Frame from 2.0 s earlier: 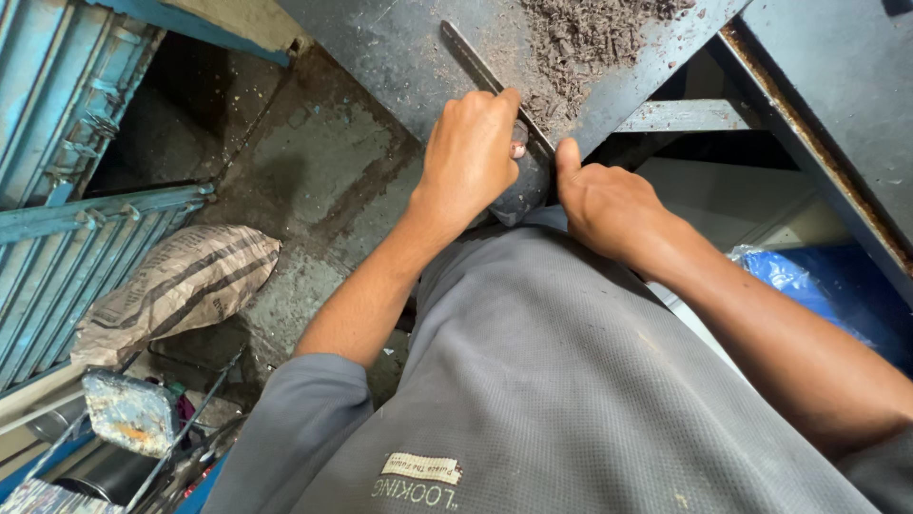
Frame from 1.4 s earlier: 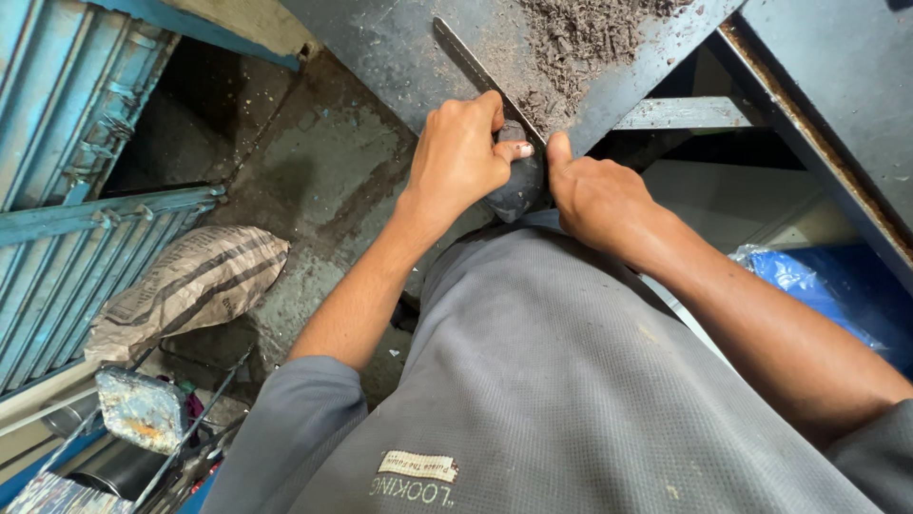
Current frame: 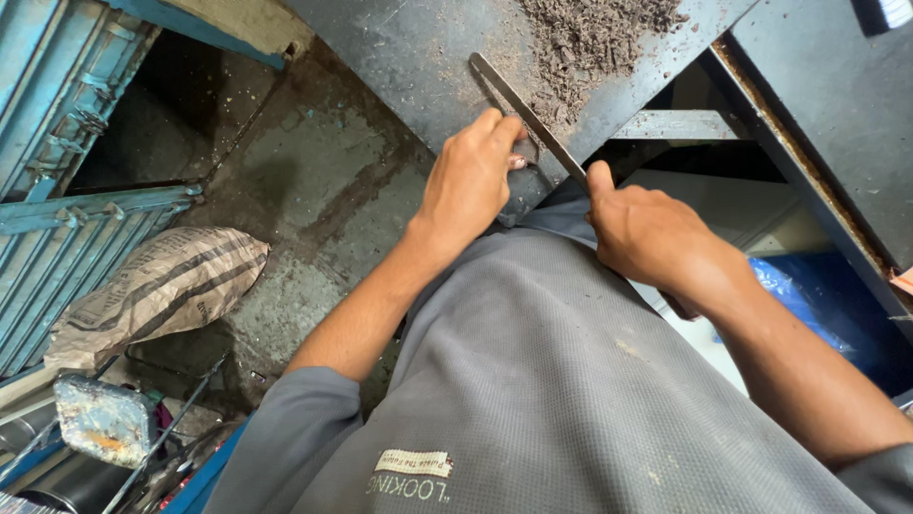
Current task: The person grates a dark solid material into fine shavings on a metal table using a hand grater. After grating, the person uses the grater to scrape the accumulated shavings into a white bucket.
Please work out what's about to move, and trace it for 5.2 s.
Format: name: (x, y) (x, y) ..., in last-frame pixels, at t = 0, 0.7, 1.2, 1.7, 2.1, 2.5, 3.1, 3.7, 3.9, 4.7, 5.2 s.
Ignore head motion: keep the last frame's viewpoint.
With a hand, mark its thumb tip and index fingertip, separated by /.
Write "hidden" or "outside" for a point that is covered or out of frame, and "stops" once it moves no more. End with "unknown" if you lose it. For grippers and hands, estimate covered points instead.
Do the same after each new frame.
long steel knife: (551, 140) (531, 138) (529, 132) (525, 131) (522, 126) (541, 126) (548, 136) (533, 136) (530, 143) (529, 132) (532, 133)
dark chocolate chunk: (524, 148) hidden hidden hidden hidden (499, 129) (525, 148) hidden hidden hidden hidden
left hand: (511, 152)/(518, 133) (532, 155)/(518, 141) (527, 155)/(514, 139) (521, 151)/(510, 130) (520, 154)/(513, 135) (508, 142)/(514, 114) (518, 162)/(520, 134) (520, 159)/(517, 144) (518, 162)/(513, 148) (521, 154)/(511, 141) (526, 151)/(513, 142)
right hand: (605, 225)/(612, 201) (584, 200)/(592, 186) (590, 196)/(584, 169) (573, 185)/(577, 175) (567, 196)/(567, 170) (605, 197)/(596, 169) (613, 222)/(610, 191) (580, 198)/(584, 182) (582, 201)/(587, 190) (574, 196)/(582, 187) (579, 196)/(582, 183)

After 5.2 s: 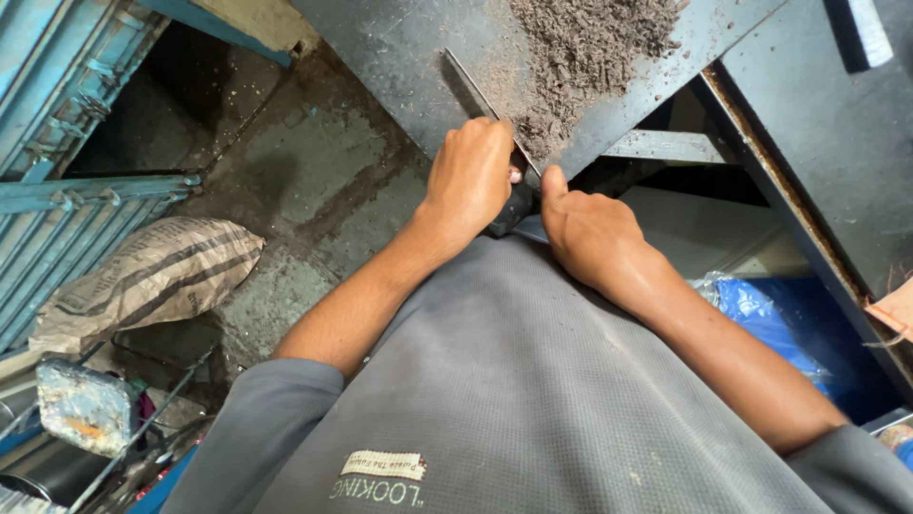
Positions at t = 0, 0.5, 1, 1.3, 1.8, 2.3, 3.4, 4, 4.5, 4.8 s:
long steel knife: (518, 146) (517, 147) (522, 156) (515, 150) (517, 134) (523, 121) (532, 124) (525, 134) stops
left hand: (511, 162)/(497, 153) (507, 161)/(495, 152) (510, 159)/(495, 151) (511, 163)/(492, 159) (516, 156)/(496, 143) (507, 165)/(495, 125) (507, 123)/(505, 126) (509, 127)/(507, 131) (500, 129)/(507, 123) (496, 134)/(506, 126)
right hand: (560, 209)/(565, 197) (557, 204)/(564, 197) (573, 216)/(575, 206) (563, 208)/(563, 194) (574, 201)/(568, 171) (581, 196)/(577, 169) (582, 197)/(578, 167) (579, 195)/(576, 177) (572, 199)/(575, 182) (569, 201)/(567, 175)

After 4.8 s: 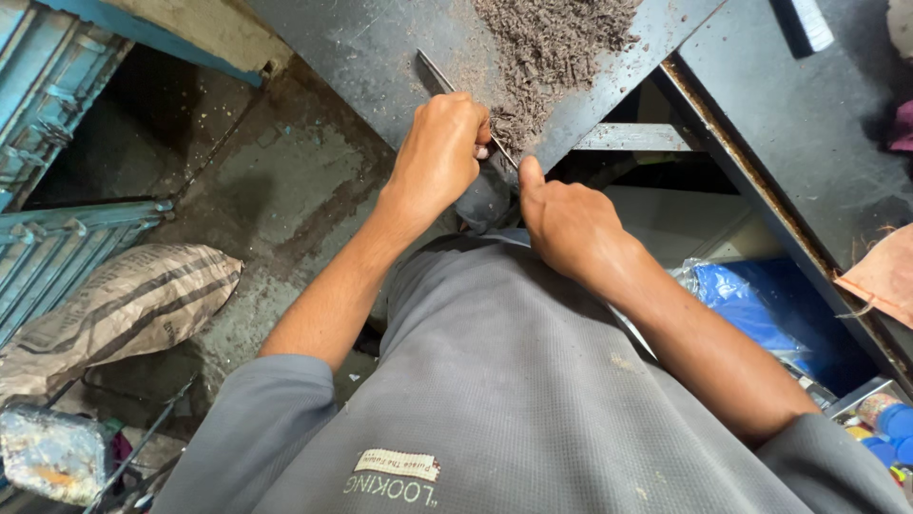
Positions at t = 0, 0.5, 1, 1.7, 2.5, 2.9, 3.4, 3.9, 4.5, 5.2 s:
long steel knife: (494, 138) (498, 134) (500, 141) (523, 107) (509, 119) (496, 121) (491, 116) (493, 115) (496, 114) (496, 105)
dark chocolate chunk: hidden hidden hidden (468, 146) (447, 144) stops
left hand: (469, 144)/(479, 136) (472, 145)/(482, 137) (472, 148)/(483, 138) (487, 154)/(469, 121) (462, 48)/(440, 70) (454, 41)/(439, 62) (446, 35)/(437, 55) (444, 35)/(435, 59) (447, 32)/(435, 57) (446, 27)/(437, 51)
right hand: (545, 208)/(543, 183) (542, 202)/(544, 185) (547, 205)/(547, 189) (558, 191)/(580, 169) (559, 195)/(573, 172) (552, 209)/(550, 176) (544, 216)/(547, 161) (561, 211)/(560, 175) (555, 200)/(554, 161) (558, 188)/(555, 154)

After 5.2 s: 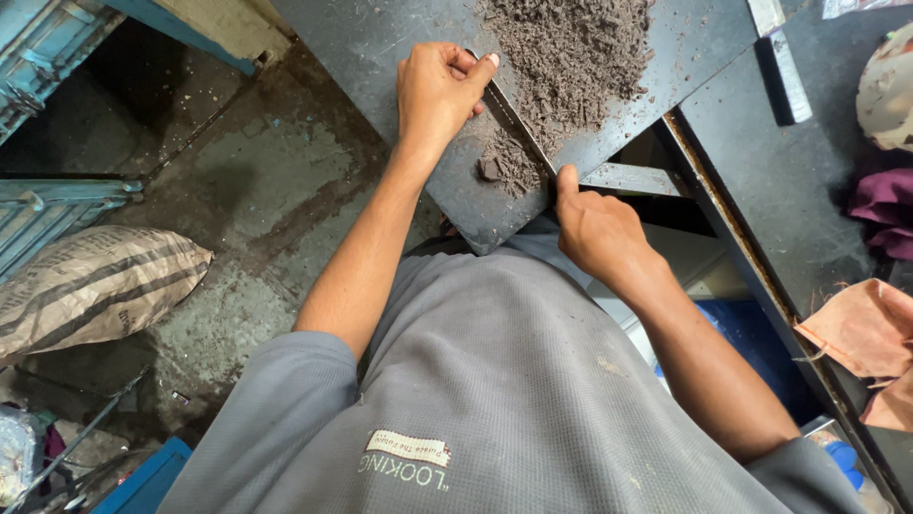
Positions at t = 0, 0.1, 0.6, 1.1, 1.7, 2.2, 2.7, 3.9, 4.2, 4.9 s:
long steel knife: (526, 134) (529, 135) (537, 137) (541, 143) (532, 138) (526, 146) (532, 137) (531, 101) (554, 106) (543, 100)
dark chocolate chunk: (489, 168) (489, 168) (489, 168) (489, 168) (489, 168) (489, 168) (489, 168) (499, 169) (496, 172) (468, 150)
left hand: (492, 57)/(478, 77) (495, 55)/(480, 75) (510, 51)/(492, 75) (505, 56)/(491, 78) (500, 53)/(486, 74) (498, 58)/(485, 79) (500, 57)/(485, 83) (506, 185)/(497, 150) (507, 183)/(501, 153) (484, 145)/(469, 105)
right hand: (574, 217)/(573, 185) (573, 216)/(573, 184) (562, 215)/(578, 189) (580, 223)/(590, 206) (575, 226)/(574, 188) (562, 238)/(564, 204) (570, 236)/(575, 199) (556, 172)/(580, 173) (575, 167)/(600, 168) (556, 168)/(574, 182)

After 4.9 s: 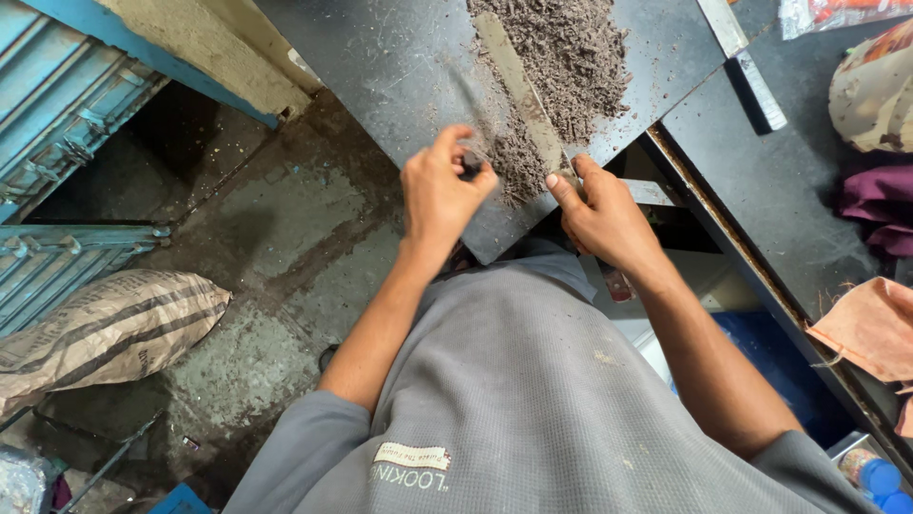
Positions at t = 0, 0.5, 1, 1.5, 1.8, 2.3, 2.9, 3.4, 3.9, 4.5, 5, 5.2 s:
long steel knife: (536, 120) (519, 153) (507, 162) (519, 178) (519, 183) (520, 183) (506, 189) (509, 193) (553, 121) (527, 160) (512, 173) (520, 178)
dark chocolate chunk: (469, 164) (417, 145) (408, 147) (423, 156) (427, 156) (430, 155) (427, 155) (423, 154) (407, 141) (467, 183) (486, 177) (494, 177)
pile of chocolate shavings: (561, 69) (549, 72) (553, 76) (548, 77) (553, 84) (553, 84) (553, 84) (553, 84) (559, 59) (573, 90) stops
left hand: (484, 163)/(470, 127) (426, 147)/(408, 126) (417, 150)/(401, 132) (435, 161)/(418, 137) (438, 163)/(421, 142) (439, 162)/(424, 142) (439, 161)/(422, 140) (432, 157)/(418, 140) (410, 147)/(406, 135) (446, 197)/(467, 156) (481, 184)/(483, 165) (487, 182)/(489, 167)
right hand: (551, 180)/(568, 194) (539, 219)/(577, 202) (544, 223)/(562, 200) (563, 230)/(575, 209) (572, 238)/(573, 229) (576, 244)/(576, 230) (559, 250)/(557, 237) (550, 250)/(560, 233) (595, 176)/(610, 160) (560, 213)/(576, 201) (546, 221)/(561, 215) (561, 235)/(571, 224)

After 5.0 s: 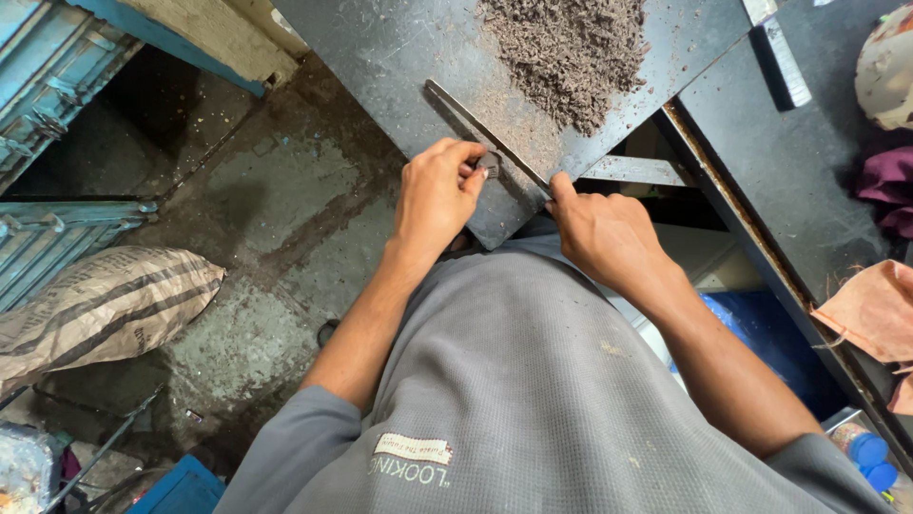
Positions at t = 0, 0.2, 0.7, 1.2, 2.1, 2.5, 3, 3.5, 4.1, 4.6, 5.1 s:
long steel knife: (514, 157) (522, 162) (515, 163) (513, 165) (510, 157) (510, 157) (529, 161) (514, 173) (518, 179) (525, 169) (513, 172)
dark chocolate chunk: (486, 163) (494, 163) hidden hidden hidden (502, 163) (512, 167) (515, 181) stops
left hand: (481, 170)/(483, 149) (488, 168)/(489, 151) (494, 160)/(494, 164) (500, 162)/(502, 163) (507, 166)/(506, 157) (508, 162)/(501, 160) (502, 173)/(497, 151) (512, 184)/(513, 168) (523, 184)/(518, 169) (508, 201)/(510, 162) (512, 193)/(508, 182)
right hand: (551, 208)/(568, 200) (567, 222)/(578, 210) (557, 219)/(563, 206) (554, 224)/(556, 208) (550, 223)/(556, 204) (553, 217)/(556, 205) (578, 232)/(578, 210) (554, 232)/(556, 219) (570, 256)/(570, 231) (578, 241)/(577, 219) (558, 234)/(560, 220)

